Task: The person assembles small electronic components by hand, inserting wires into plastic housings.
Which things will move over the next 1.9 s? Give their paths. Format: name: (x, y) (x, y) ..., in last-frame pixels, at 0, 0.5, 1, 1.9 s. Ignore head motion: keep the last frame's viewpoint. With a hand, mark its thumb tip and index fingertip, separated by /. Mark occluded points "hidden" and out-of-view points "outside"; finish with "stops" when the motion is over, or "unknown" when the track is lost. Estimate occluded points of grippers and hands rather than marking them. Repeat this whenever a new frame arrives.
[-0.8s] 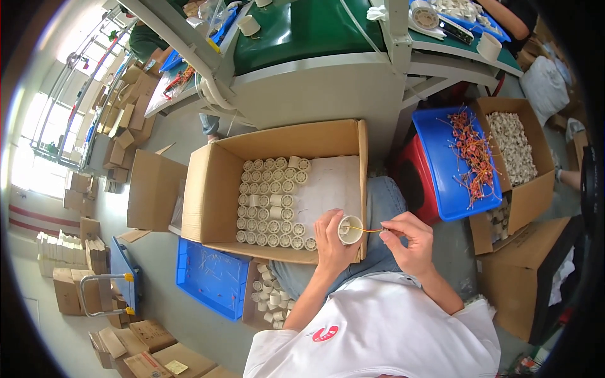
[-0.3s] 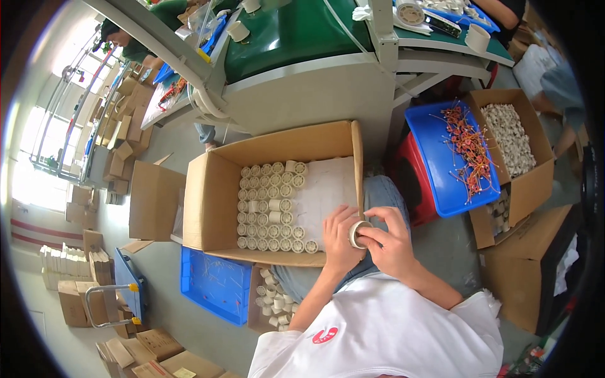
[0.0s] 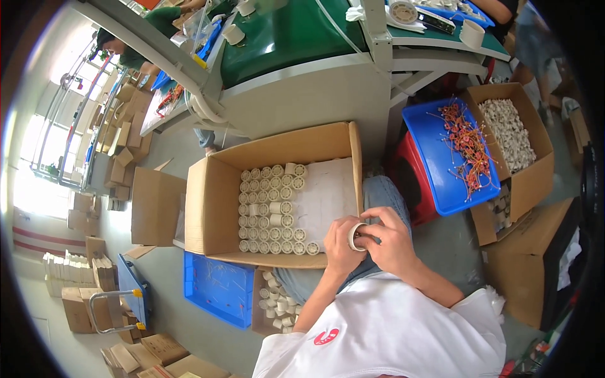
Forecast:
white round plastic housing: (356, 237) (361, 234) (295, 148) hidden
left hand: (365, 232)/(356, 221) (366, 235)/(360, 216) (316, 151)/(292, 137) (311, 189)/(305, 175)
right hand: (362, 240)/(360, 232) (362, 239)/(360, 234) (420, 178)/(422, 166) (488, 166)/(490, 157)

